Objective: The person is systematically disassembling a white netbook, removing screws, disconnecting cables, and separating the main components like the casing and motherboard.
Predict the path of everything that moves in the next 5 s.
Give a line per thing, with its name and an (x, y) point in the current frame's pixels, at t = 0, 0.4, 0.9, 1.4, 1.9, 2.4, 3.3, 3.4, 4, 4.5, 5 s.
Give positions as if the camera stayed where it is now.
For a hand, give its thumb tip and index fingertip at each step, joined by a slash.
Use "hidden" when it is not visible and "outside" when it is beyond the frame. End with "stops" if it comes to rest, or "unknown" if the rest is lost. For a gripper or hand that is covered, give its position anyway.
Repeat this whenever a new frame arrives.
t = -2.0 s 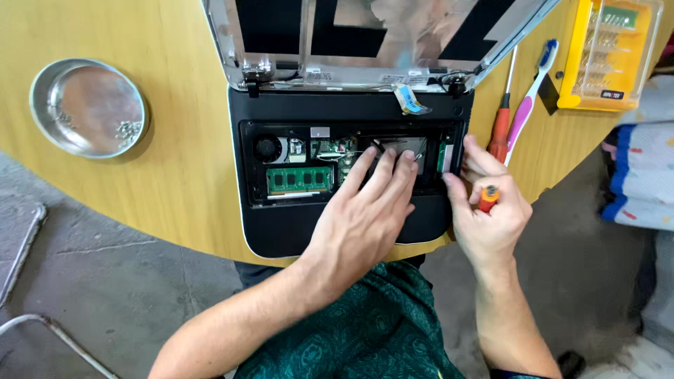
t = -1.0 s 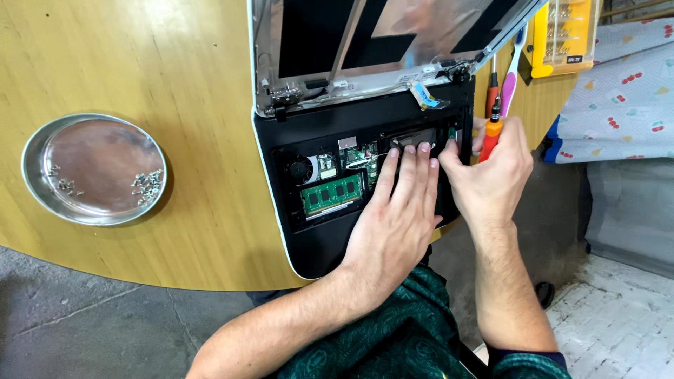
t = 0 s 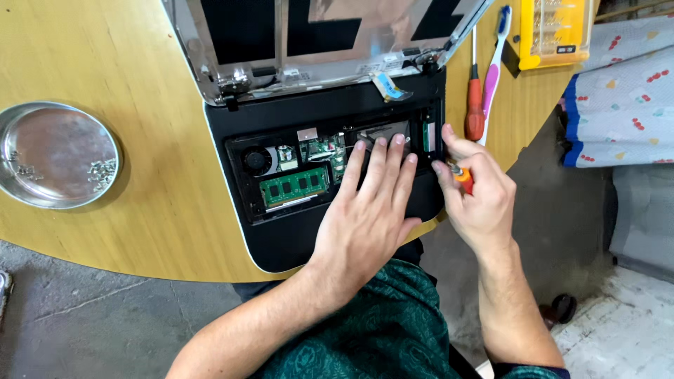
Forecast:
white netbook with black inner casing: (329, 126) (330, 126) (329, 124) (335, 119) (339, 117) (338, 118) (343, 122) (342, 123) (346, 123) (340, 121) (355, 122)
small orange-red precision screwdriver: (463, 180) (464, 180) (465, 179) (451, 124) (422, 128) (482, 71) (487, 73) (483, 77) (485, 64) (467, 186) (434, 199)
left hand: (420, 222)/(413, 153) (421, 222)/(411, 153) (420, 222)/(413, 151) (428, 198)/(416, 139) (436, 196)/(414, 134) (434, 200)/(413, 138) (235, 160)/(207, 119) (235, 160)/(207, 119) (241, 157)/(216, 119) (239, 156)/(218, 117) (250, 158)/(227, 114)
right hand: (438, 162)/(455, 176) (452, 157)/(462, 182) (453, 156)/(467, 178) (415, 131)/(460, 113) (439, 117)/(453, 128) (439, 71)/(456, 74) (438, 68)/(472, 95) (438, 71)/(470, 97) (444, 77)/(488, 94) (441, 174)/(453, 171) (445, 184)/(458, 196)

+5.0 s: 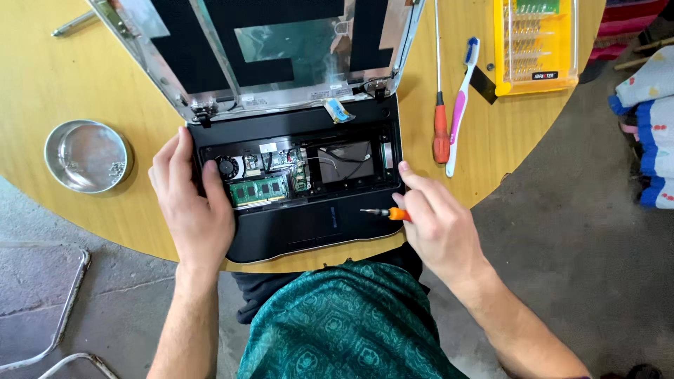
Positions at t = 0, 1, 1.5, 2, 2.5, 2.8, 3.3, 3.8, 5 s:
white netbook with black inner casing: (297, 137) (304, 137) (303, 137) (305, 143) (304, 154) (308, 155) (323, 208) (402, 313) (365, 327)
small orange-red precision screwdriver: (398, 214) (419, 178) (419, 178) (419, 178) (419, 178) (419, 178) hidden hidden hidden
left hand: (207, 163)/(183, 128) (387, 192)/(410, 163) (385, 191)/(407, 163) (400, 206)/(404, 171) (406, 261)/(384, 202) (387, 269)/(381, 205) (371, 342)/(377, 283) outside outside
right hand: (395, 197)/(408, 210) (413, 219)/(417, 202) (389, 231)/(401, 212) (385, 237)/(404, 213) (402, 262)/(405, 234) (404, 274)/(397, 264) (405, 257)/(416, 235) outside/(451, 347) outside/(405, 354)

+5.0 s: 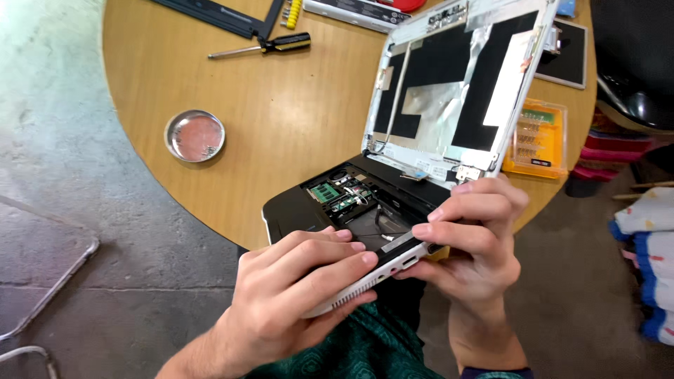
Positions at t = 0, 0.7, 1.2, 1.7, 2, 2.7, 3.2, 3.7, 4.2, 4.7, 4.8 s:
white netbook with black inner casing: (405, 189) (418, 184) (422, 183) (429, 188) (424, 186) (440, 192) (449, 188) (439, 197) (442, 200) (424, 209) (421, 210)
left hand: (372, 290)/(369, 258) (405, 283)/(402, 251) (406, 282)/(405, 247) (374, 279)/(362, 242) (359, 276)/(352, 236) (336, 268)/(336, 227) (364, 240)/(371, 219) (388, 254)/(377, 234) (394, 277)/(361, 268) (364, 282)/(341, 258) (359, 282)/(330, 257)
right hand: (402, 269)/(424, 233) (424, 267)/(459, 224) (430, 267)/(459, 222) (404, 250)/(475, 186) (400, 253)/(460, 199) (412, 248)/(447, 209) (412, 232)/(435, 204) (400, 248)/(425, 225) (403, 267)/(464, 224) (388, 273)/(405, 250) (388, 266)/(398, 248)

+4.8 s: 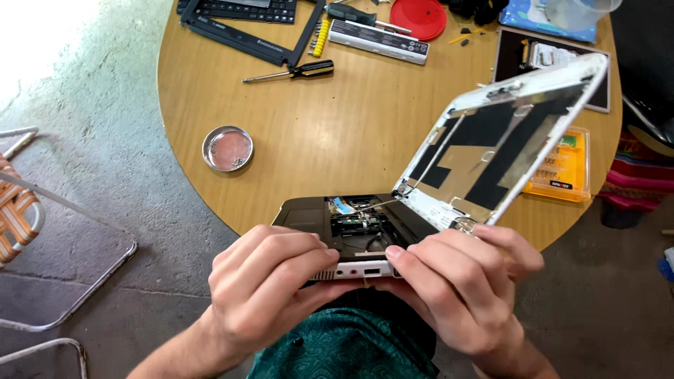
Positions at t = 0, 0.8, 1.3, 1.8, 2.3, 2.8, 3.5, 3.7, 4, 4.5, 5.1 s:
white netbook with black inner casing: (416, 216) (391, 186) (374, 160) (370, 145) (382, 174) (386, 189) (364, 153) stops
left hand: (355, 278)/(330, 253) (338, 257)/(317, 223) (327, 213)/(309, 184) (324, 204)/(305, 177) (284, 266)/(302, 213) (373, 332)/(383, 260) (380, 267)/(370, 216) (376, 265)/(367, 215) (374, 265)/(365, 215) (367, 273)/(357, 216) (343, 267)/(355, 214)
right hand: (384, 266)/(395, 251) (353, 246)/(376, 221) (311, 212)/(334, 178) (302, 196)/(332, 169) (335, 240)/(373, 200) (405, 268)/(411, 269) (398, 215)/(385, 211) (389, 211)/(385, 209) (382, 218)/(380, 210) (377, 215)/(378, 209) (388, 221)/(385, 214)

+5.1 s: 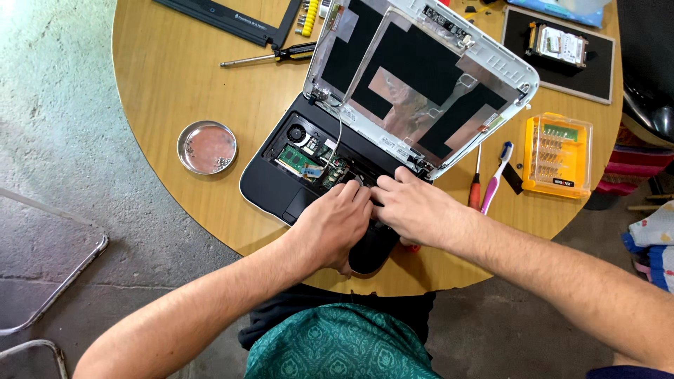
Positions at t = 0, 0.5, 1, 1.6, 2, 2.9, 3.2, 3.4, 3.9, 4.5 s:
left hand: (342, 270)/(354, 215) (343, 274)/(351, 214) (341, 275)/(351, 211) (336, 275)/(349, 212) (338, 276)/(353, 213) (374, 286)/(372, 211) (408, 240)/(388, 218) (413, 232)/(392, 222) (413, 232)/(393, 220) (357, 195)/(353, 178)
right hand: (389, 221)/(386, 214) (404, 244)/(391, 215) (407, 243)/(386, 213) (404, 245)/(386, 215) (406, 242)/(385, 216) (435, 215)/(454, 207) (427, 203)/(434, 194) (432, 200)/(439, 199) (430, 200)/(447, 202) (426, 193)/(454, 180)

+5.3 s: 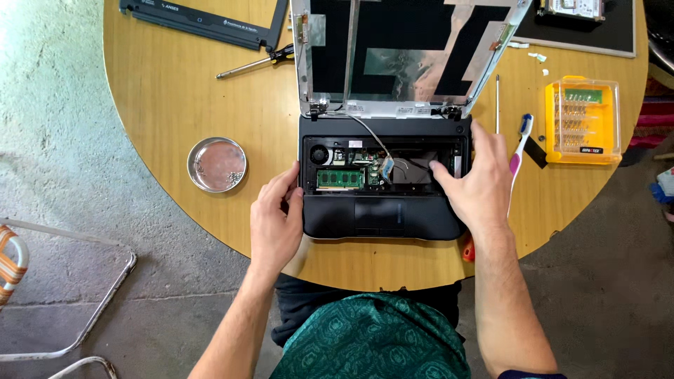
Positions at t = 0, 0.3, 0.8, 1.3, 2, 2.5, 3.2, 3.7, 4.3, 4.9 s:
white netbook with black inner casing: (384, 139) (385, 137) (377, 137) (360, 142) (368, 143) (361, 141) (361, 140) (360, 140) (360, 142) (347, 138)
left hand: (298, 194)/(298, 165) (303, 192)/(314, 174) (317, 224)/(310, 195) (325, 210)/(298, 183) (329, 198)/(325, 172) (329, 200)/(327, 175) (332, 207)/(327, 182) (348, 228)/(330, 205) (350, 230)/(328, 198) (316, 239)/(339, 232)
right hand: (435, 169)/(474, 124) (437, 166)/(472, 122) (439, 131)/(454, 96) (403, 83)/(408, 62) (379, 231)/(388, 217) (360, 226)/(365, 214) (369, 226)/(373, 216) (369, 226)/(372, 210) (382, 236)/(378, 213) (500, 186)/(521, 178)

